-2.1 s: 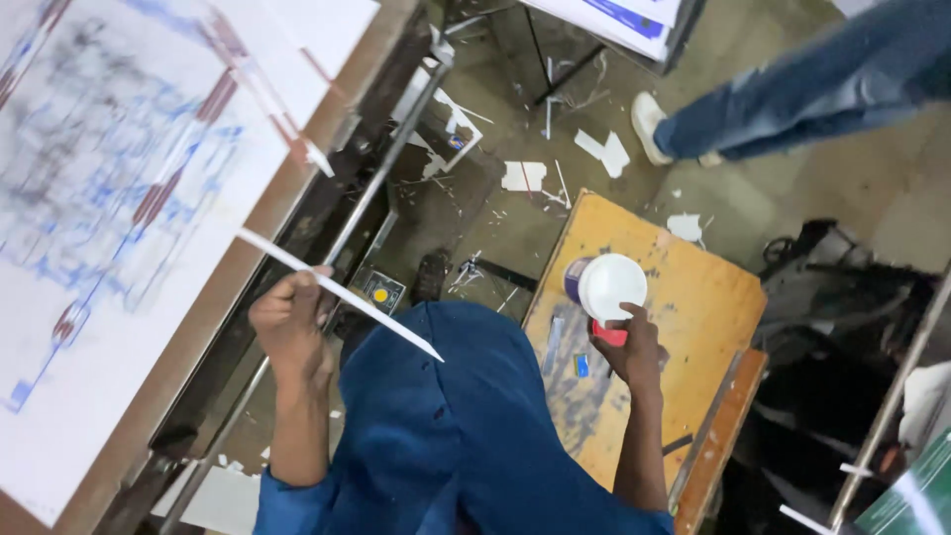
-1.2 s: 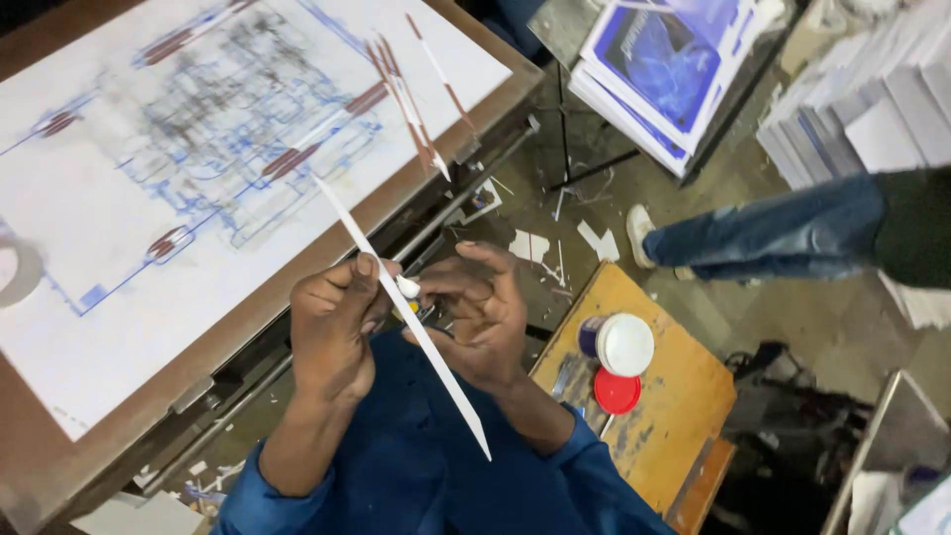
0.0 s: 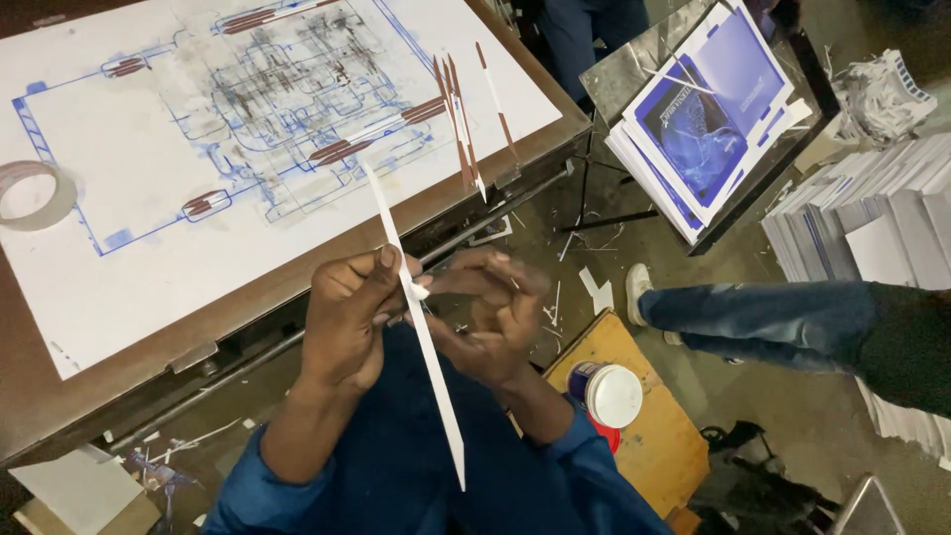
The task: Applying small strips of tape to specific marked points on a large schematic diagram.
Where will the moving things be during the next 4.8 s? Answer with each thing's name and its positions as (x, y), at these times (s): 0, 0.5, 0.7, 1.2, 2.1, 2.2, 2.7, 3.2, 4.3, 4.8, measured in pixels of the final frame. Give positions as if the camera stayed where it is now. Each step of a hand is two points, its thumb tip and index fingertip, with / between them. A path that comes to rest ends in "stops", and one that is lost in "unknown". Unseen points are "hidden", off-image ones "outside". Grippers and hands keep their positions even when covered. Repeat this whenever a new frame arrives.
long white and brown pointed strip: (418, 315) (398, 298) (383, 290) (334, 284) (395, 343) (394, 343) (391, 358) (403, 359) (332, 301) (373, 316)
left hand: (389, 251)/(418, 274) (369, 236)/(396, 253) (346, 218)/(373, 239) (374, 294)/(394, 298) (357, 273)/(384, 280) (359, 276)/(385, 283) (351, 266)/(380, 279) (370, 274)/(390, 285) (285, 229)/(316, 238) (353, 278)/(375, 287)
right hand: (413, 321)/(495, 261) (418, 361)/(481, 316) (407, 426)/(445, 399) (436, 280)/(472, 189) (388, 312)/(434, 264) (391, 306)/(433, 260) (396, 363)/(448, 315) (388, 303)/(449, 260) (431, 481)/(494, 448) (378, 315)/(427, 267)

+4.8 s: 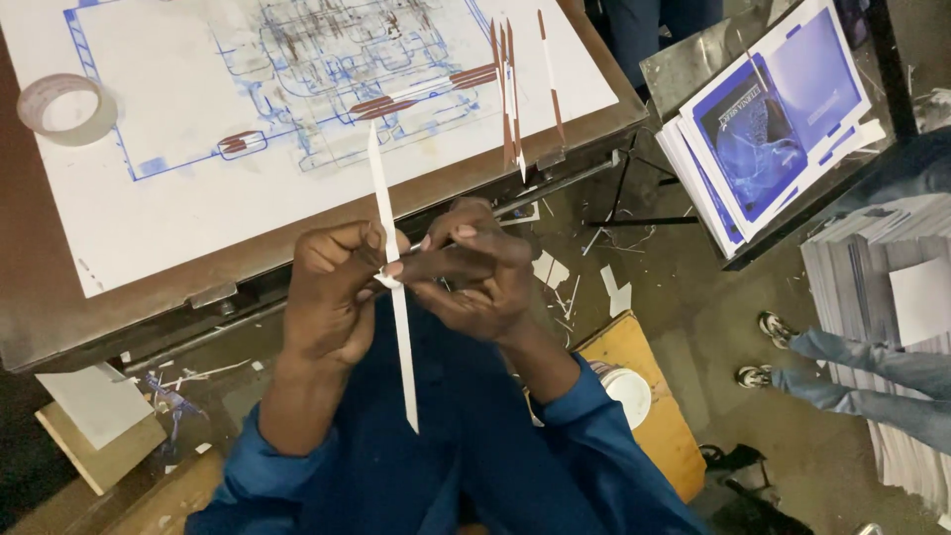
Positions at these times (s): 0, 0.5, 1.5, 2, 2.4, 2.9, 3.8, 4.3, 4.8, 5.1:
long white and brown pointed strip: (395, 276) (354, 282) (349, 258) (297, 247) (363, 205) (445, 293) (424, 281) (316, 237) (269, 231) (216, 206)
left hand: (380, 234)/(401, 248) (332, 198)/(352, 206) (367, 256)/(386, 265) (345, 240)/(345, 228) (367, 208)/(376, 223) (447, 250)/(457, 257) (419, 225)/(418, 273) (287, 179)/(308, 192) (239, 174)/(270, 182) (207, 170)/(246, 177)
right hand: (401, 276)/(461, 230) (394, 429)/(393, 411) (484, 234)/(521, 149) (486, 262)/(521, 207) (521, 305)/(528, 255) (525, 316)/(589, 281) (495, 370)/(534, 337) (415, 358)/(428, 336) (257, 201)/(227, 144) (208, 174)/(145, 118)

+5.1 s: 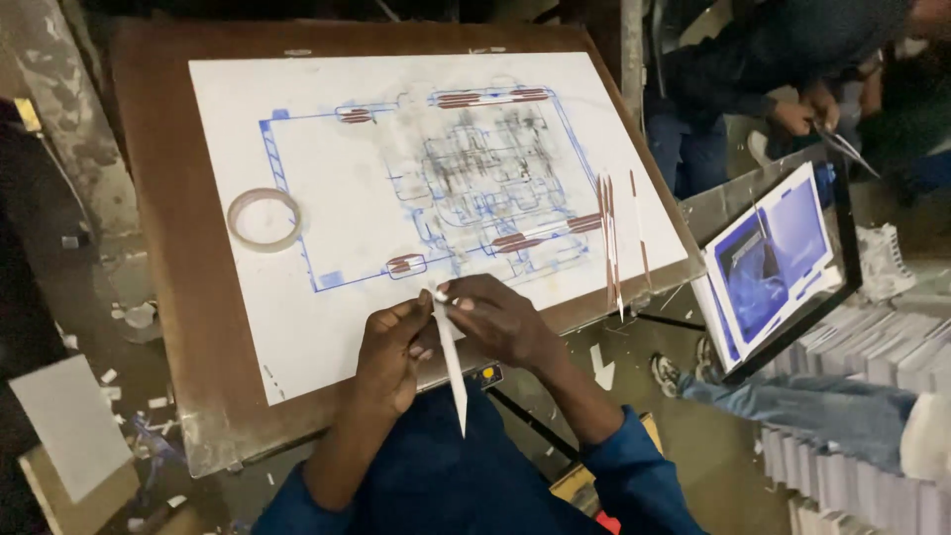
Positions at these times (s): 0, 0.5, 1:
long white and brown pointed strip: (447, 345) (363, 162) (325, 186)
roll of clear tape: (264, 220) (260, 225) (234, 266)
left hand: (421, 297)/(447, 305) (270, 270)/(259, 255) (332, 333)/(324, 299)
right hand: (447, 315)/(460, 293) (364, 173)/(369, 115) (329, 184)/(320, 138)

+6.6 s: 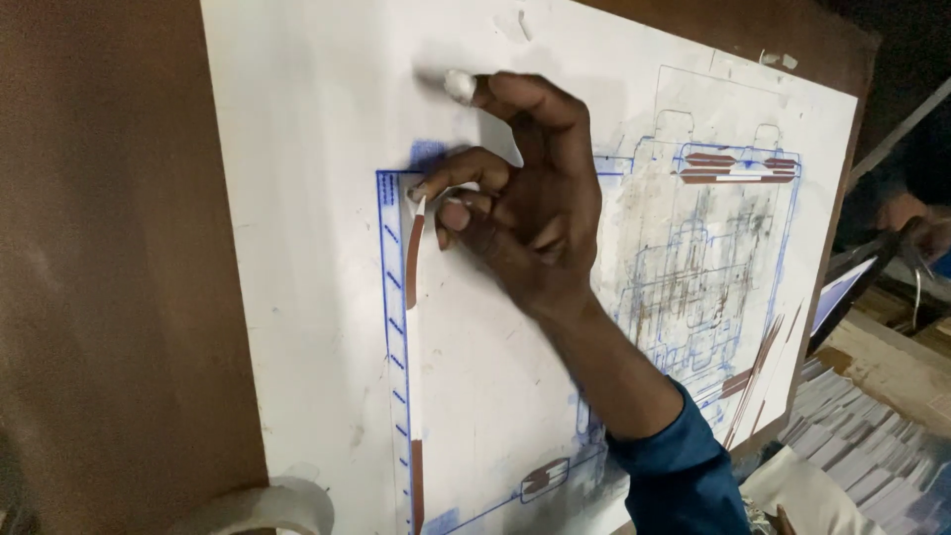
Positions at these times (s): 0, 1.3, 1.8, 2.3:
long white and brown pointed strip: (415, 372) (412, 312) (637, 271) (614, 249)
right hand: (448, 195)/(498, 85) (407, 298)/(440, 165) (661, 261)/(713, 177) (622, 242)/(627, 241)

